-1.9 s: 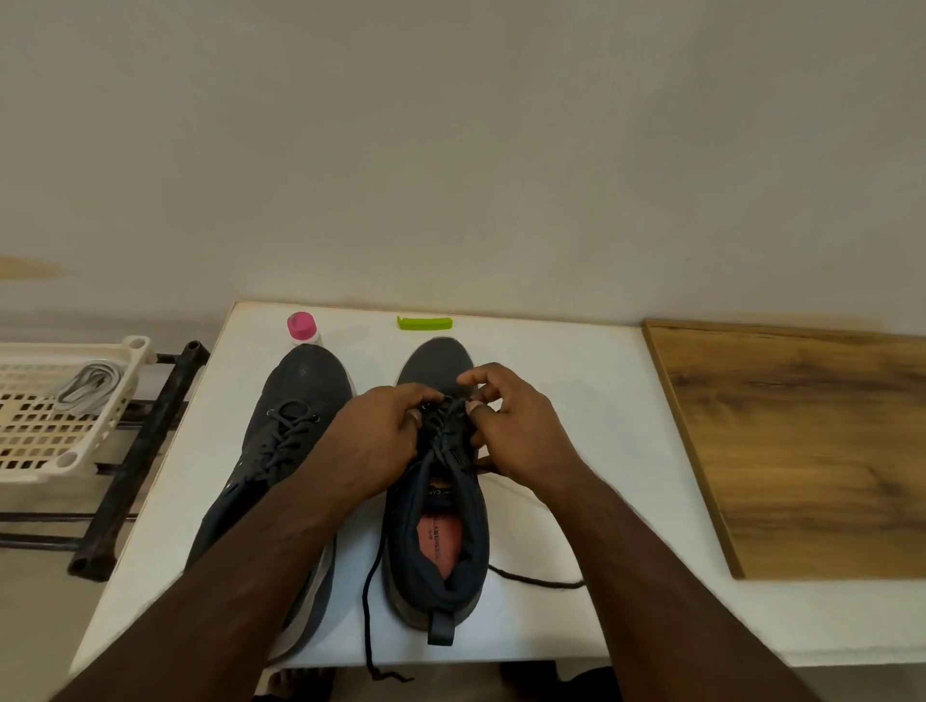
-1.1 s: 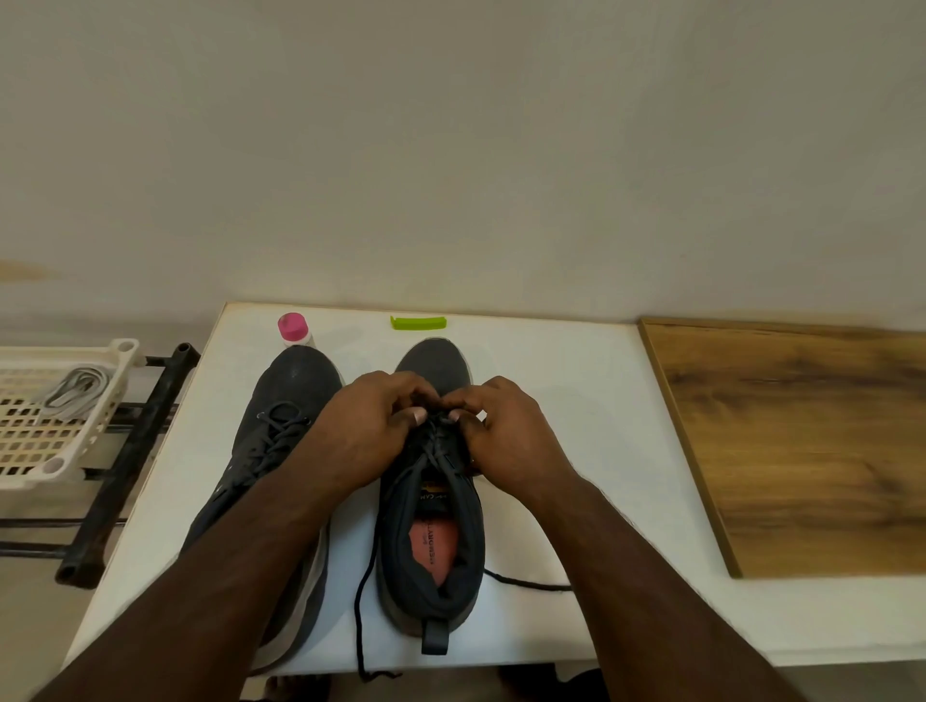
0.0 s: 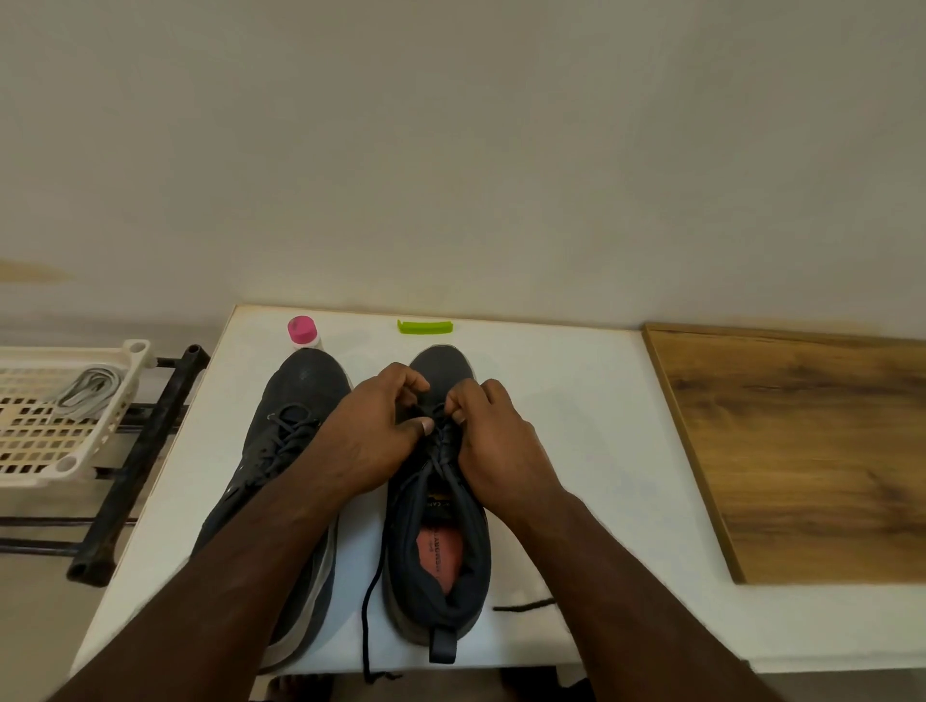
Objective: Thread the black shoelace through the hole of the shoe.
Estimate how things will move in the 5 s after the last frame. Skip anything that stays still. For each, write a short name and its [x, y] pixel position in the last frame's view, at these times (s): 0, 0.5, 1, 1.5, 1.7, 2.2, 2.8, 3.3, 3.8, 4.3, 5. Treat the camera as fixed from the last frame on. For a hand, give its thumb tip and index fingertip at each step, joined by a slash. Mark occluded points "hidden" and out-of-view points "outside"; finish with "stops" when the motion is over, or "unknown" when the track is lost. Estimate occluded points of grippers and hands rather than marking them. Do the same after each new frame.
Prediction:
left hand: [427, 418]/[426, 385] [428, 427]/[448, 399] [421, 419]/[446, 393] [422, 419]/[444, 392] [421, 418]/[447, 393] [424, 419]/[446, 390] [427, 422]/[442, 398] [433, 426]/[446, 428] [427, 416]/[441, 418] [421, 409]/[433, 412] [427, 433]/[436, 428]
right hand: [459, 424]/[446, 415] [476, 415]/[452, 417] [471, 412]/[455, 415] [473, 413]/[455, 417] [470, 421]/[453, 419] [469, 411]/[452, 414] [474, 407]/[467, 411] [465, 429]/[480, 409] [464, 424]/[478, 408] [461, 420]/[474, 404] [473, 435]/[468, 428]

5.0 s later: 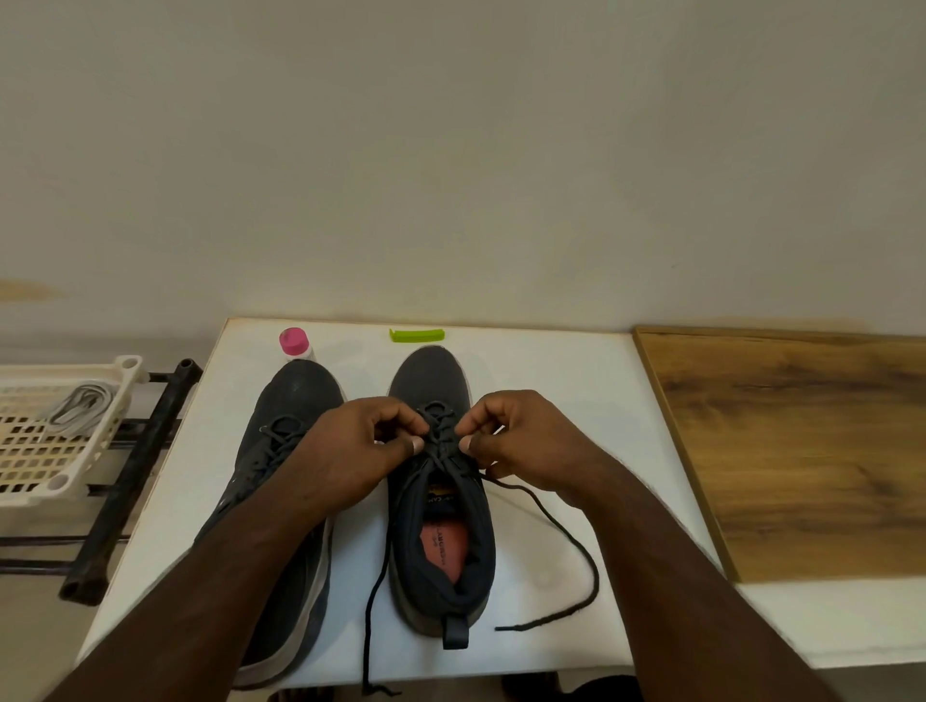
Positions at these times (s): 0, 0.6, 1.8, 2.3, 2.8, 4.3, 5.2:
right hand: [465, 442]/[460, 435] [461, 433]/[446, 440] [460, 434]/[446, 433] [465, 431]/[447, 431] [461, 429]/[446, 433] [463, 424]/[450, 417] [457, 429]/[448, 420]

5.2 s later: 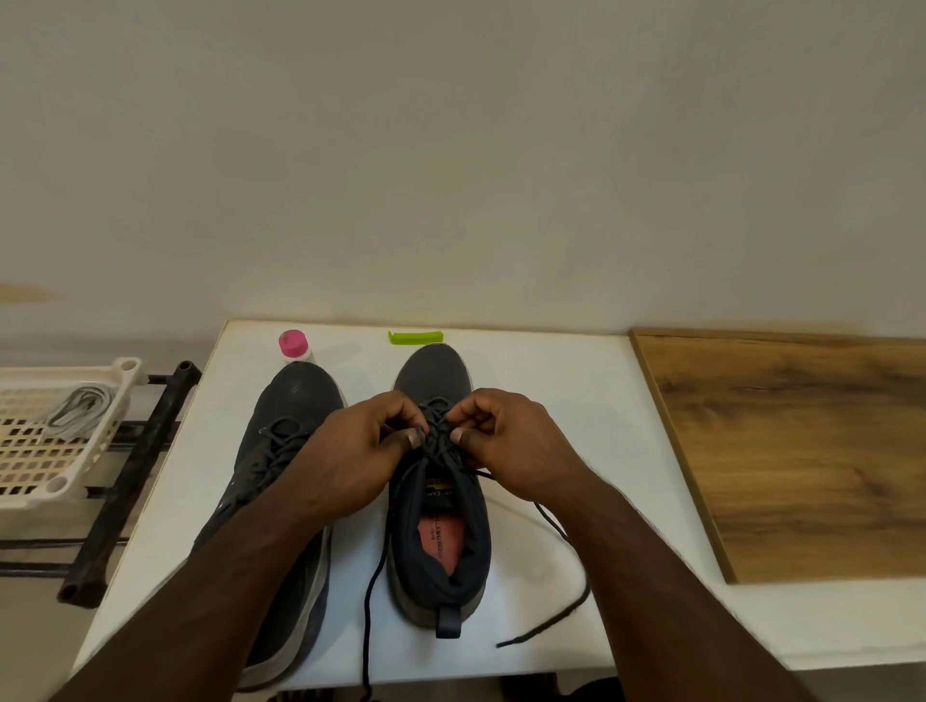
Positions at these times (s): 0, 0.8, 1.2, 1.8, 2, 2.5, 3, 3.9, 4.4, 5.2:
black shoelace: [437, 444] [440, 445] [440, 446] [441, 454] [440, 471] [465, 629] [477, 660] [473, 595] [445, 481] [441, 444]
left hand: [416, 429]/[424, 433] [410, 441]/[418, 436] [405, 471]/[412, 468] [394, 422]/[413, 422] [380, 369]/[415, 365] [262, 97]/[419, 102] outside outside [328, 440]/[349, 487] [420, 442]/[436, 433]
right hand: [455, 431]/[447, 422] [467, 471]/[473, 467] [513, 489]/[513, 490] [551, 421]/[534, 412] [634, 338]/[591, 333] [870, 131]/[802, 49] outside outside [564, 431]/[554, 435] [467, 426]/[457, 421]

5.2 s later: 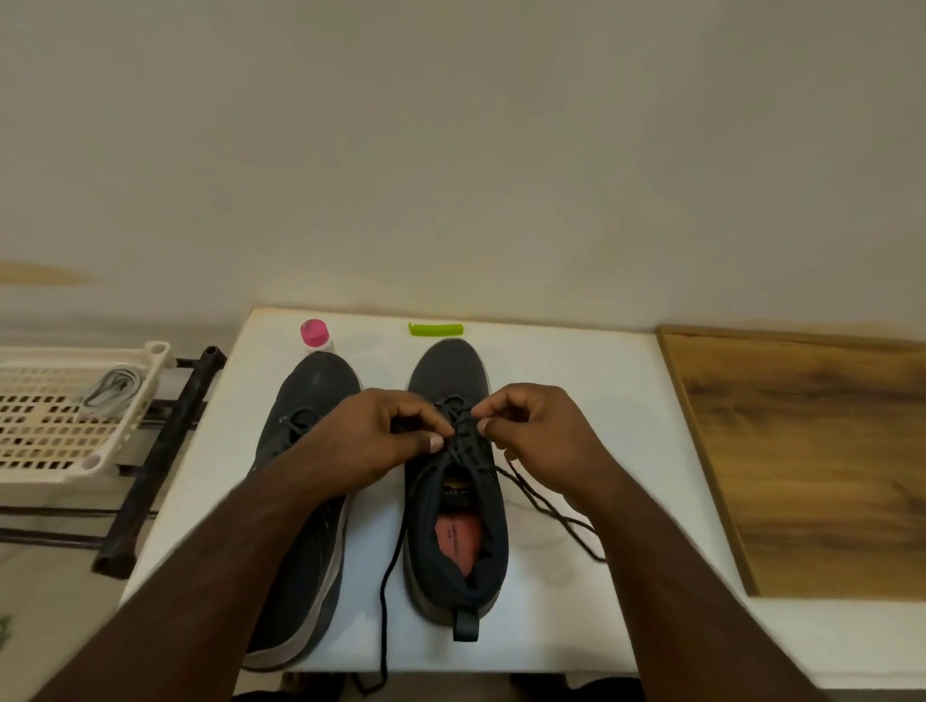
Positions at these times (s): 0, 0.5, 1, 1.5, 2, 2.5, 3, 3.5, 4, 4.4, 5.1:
left hand: [437, 439]/[453, 430] [437, 416]/[451, 410] [430, 404]/[447, 389] [434, 426]/[447, 424] [436, 442]/[451, 440] [432, 440]/[444, 439] [434, 442]/[453, 437] [428, 436]/[444, 434] [438, 426]/[454, 425] [426, 423]/[434, 428] [434, 429]/[439, 436]
right hand: [485, 424]/[475, 419] [481, 428]/[469, 423] [480, 420]/[469, 416] [479, 434]/[469, 432] [470, 446]/[462, 442] [476, 437]/[465, 430] [475, 437]/[468, 442] [480, 436]/[465, 432] [472, 428]/[459, 422] [468, 430]/[453, 425] [463, 436]/[450, 436]

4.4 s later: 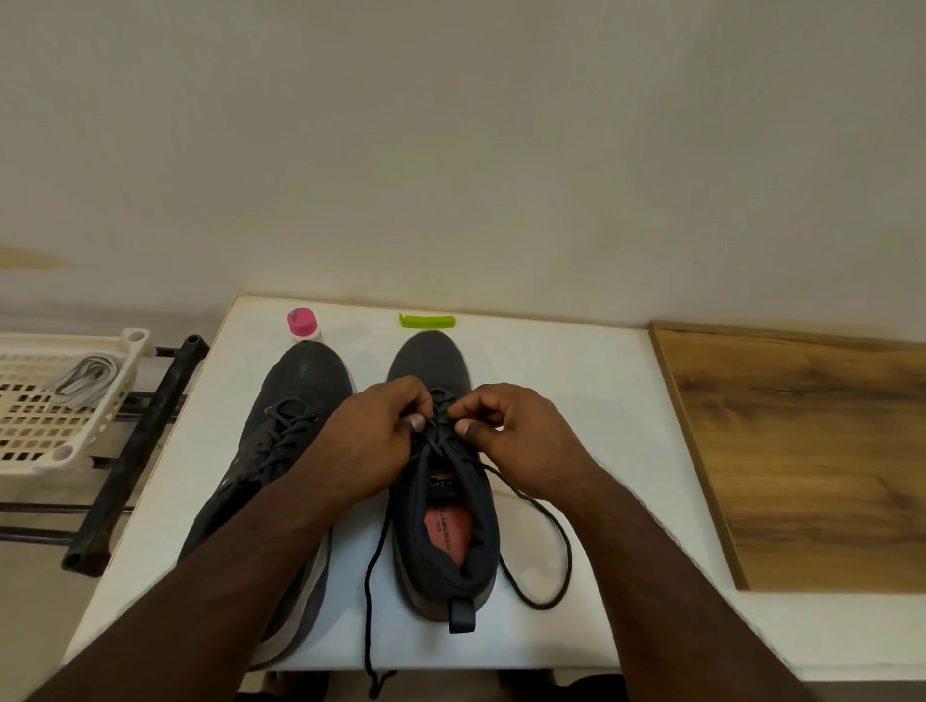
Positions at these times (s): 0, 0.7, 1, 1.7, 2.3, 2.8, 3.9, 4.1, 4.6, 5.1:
dark grey sneaker with red insole: [443, 483] [445, 496] [447, 498] [441, 499] [443, 497] [438, 499] stops
left hand: [417, 414]/[426, 419] [426, 420]/[431, 428] [426, 427]/[433, 432] [429, 431]/[437, 427] [430, 422]/[439, 412] [432, 407]/[441, 402] [431, 408]/[441, 414] [429, 405]/[442, 401] [432, 418]/[444, 405] [431, 416]/[446, 401]
right hand: [460, 422]/[446, 416] [455, 428]/[442, 428] [473, 417]/[459, 421] [473, 418]/[456, 420] [479, 416]/[464, 421] [469, 412]/[462, 417] [471, 411]/[459, 411] [468, 410]/[455, 410] [471, 413]/[450, 408] [466, 421]/[460, 414]

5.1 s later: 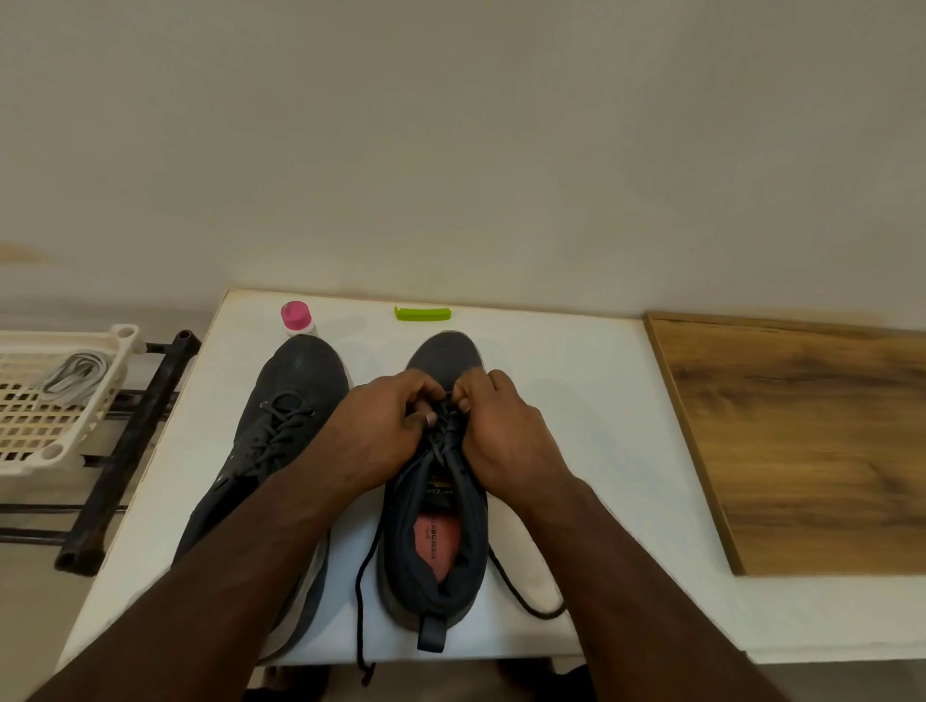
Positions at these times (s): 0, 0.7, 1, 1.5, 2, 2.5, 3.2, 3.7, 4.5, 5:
left hand: [429, 408]/[444, 393] [431, 411]/[440, 393] [433, 413]/[447, 409] [431, 408]/[441, 410] [423, 408]/[437, 400] [427, 408]/[438, 408] [430, 412]/[438, 411] [429, 415]/[437, 410] [428, 428]/[443, 424] [428, 418]/[435, 422]
right hand: [464, 412]/[458, 406] [471, 406]/[459, 406] [479, 395]/[464, 400] [460, 411]/[451, 415] [469, 410]/[457, 415] [457, 432]/[451, 423] [458, 426]/[449, 428] [457, 429]/[453, 429] [467, 410]/[463, 421] [462, 418]/[455, 420]

